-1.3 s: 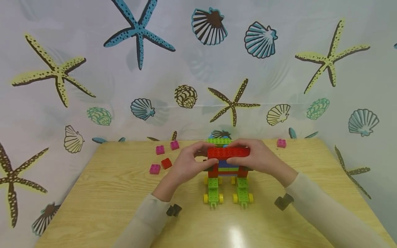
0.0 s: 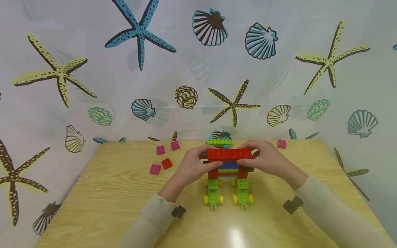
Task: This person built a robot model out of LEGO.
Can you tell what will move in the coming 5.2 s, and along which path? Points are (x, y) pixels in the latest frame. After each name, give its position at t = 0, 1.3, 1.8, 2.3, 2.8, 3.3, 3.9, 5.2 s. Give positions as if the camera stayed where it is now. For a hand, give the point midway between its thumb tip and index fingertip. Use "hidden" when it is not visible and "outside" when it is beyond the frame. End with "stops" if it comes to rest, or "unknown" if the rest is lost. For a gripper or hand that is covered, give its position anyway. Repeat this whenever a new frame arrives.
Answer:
multicolored LEGO robot model on wheels: (228, 174) (174, 164) (174, 165) (174, 164) (174, 164) (175, 165) (184, 165) (214, 168)
red rectangular LEGO brick: hidden (217, 153) (215, 155) (215, 156) (218, 156) (227, 153) (231, 148) (215, 139)
left hand: (209, 154) (158, 145) (157, 145) (157, 145) (158, 145) (159, 145) (167, 145) (196, 147)
right hand: (223, 154) (210, 147) (208, 151) (209, 153) (211, 153) (218, 151) (223, 146) (210, 138)

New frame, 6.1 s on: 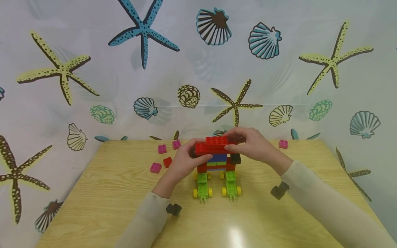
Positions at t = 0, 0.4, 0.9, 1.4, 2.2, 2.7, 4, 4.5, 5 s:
multicolored LEGO robot model on wheels: (216, 168) (216, 168) (217, 168) (217, 168) (217, 168) (217, 169) (228, 167) stops
red rectangular LEGO brick: (216, 142) (216, 143) (216, 143) (216, 144) (216, 144) (216, 144) (229, 142) stops
left hand: (199, 146) (197, 142) (198, 142) (198, 143) (200, 147) (200, 147) (197, 151) stops
right hand: (212, 140) (210, 141) (210, 141) (210, 142) (200, 142) (200, 142) (211, 140) (203, 140) (201, 144)

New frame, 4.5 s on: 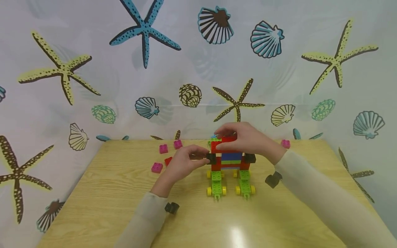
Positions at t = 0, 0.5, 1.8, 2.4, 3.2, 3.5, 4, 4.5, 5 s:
pink square LEGO brick: (157, 167) (157, 167) (159, 169) (161, 170) (172, 158) (182, 149) (203, 142) (211, 143) (212, 143)
left hand: (198, 153) (196, 152) (155, 164) (154, 166) (164, 155) (173, 147) (190, 141) (197, 141) (199, 142)

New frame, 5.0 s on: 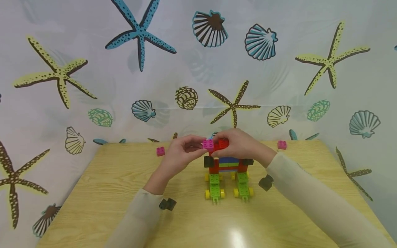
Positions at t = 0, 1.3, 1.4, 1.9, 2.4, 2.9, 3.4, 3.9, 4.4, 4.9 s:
pink square LEGO brick: (161, 151) (161, 151) (161, 151) (161, 151) (161, 151) (161, 150) (161, 150) (163, 146) (170, 141) (188, 135)
left hand: (196, 144) (189, 140) (184, 139) (165, 136) (157, 143) (156, 146) (155, 149) (156, 145) (163, 139) (179, 135)

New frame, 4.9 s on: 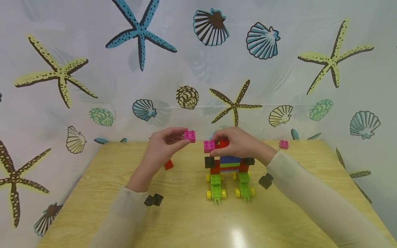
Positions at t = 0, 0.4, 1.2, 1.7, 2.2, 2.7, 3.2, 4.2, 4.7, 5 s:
multicolored LEGO robot model on wheels: (230, 169) (230, 170) (230, 170) (230, 170) (230, 170) (229, 170) (230, 171) (230, 171) (226, 172) (221, 173)
pink square LEGO brick: (189, 136) (202, 139) (204, 140) (203, 141) (204, 141) (203, 141) (203, 142) (205, 143) (200, 143) (197, 143)
left hand: (180, 135) (191, 138) (192, 140) (192, 142) (192, 142) (194, 142) (196, 143) (207, 140) (216, 143) (215, 148)
right hand: (200, 148) (200, 148) (200, 148) (200, 148) (200, 148) (200, 149) (200, 149) (221, 146) (221, 147) (217, 148)

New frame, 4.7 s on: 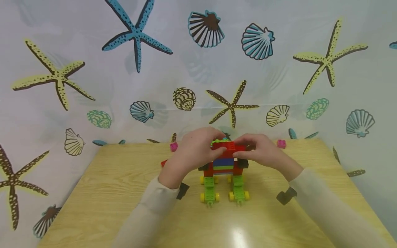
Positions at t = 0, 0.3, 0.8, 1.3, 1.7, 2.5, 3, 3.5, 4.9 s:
multicolored LEGO robot model on wheels: (223, 172) (219, 173) (218, 174) (217, 174) (203, 175) (159, 182) (152, 184) stops
red rectangular LEGO brick: (225, 146) (222, 147) (224, 148) (225, 149) (209, 152) (158, 157) (149, 160) stops
pink square LEGO brick: (197, 144) (194, 144) (189, 144) (189, 145) (174, 147) (120, 157) (108, 162) stops
pink square LEGO brick: (174, 147) (174, 147) (174, 147) (174, 147) (174, 147) (174, 147) (174, 146) (173, 148) (189, 138)
left hand: (213, 143) (212, 149) (218, 149) (220, 151) (208, 152) (162, 158) (154, 159) stops
right hand: (219, 147) (214, 148) (220, 151) (220, 151) (214, 150) (177, 144) (167, 142) (167, 146) (179, 138)

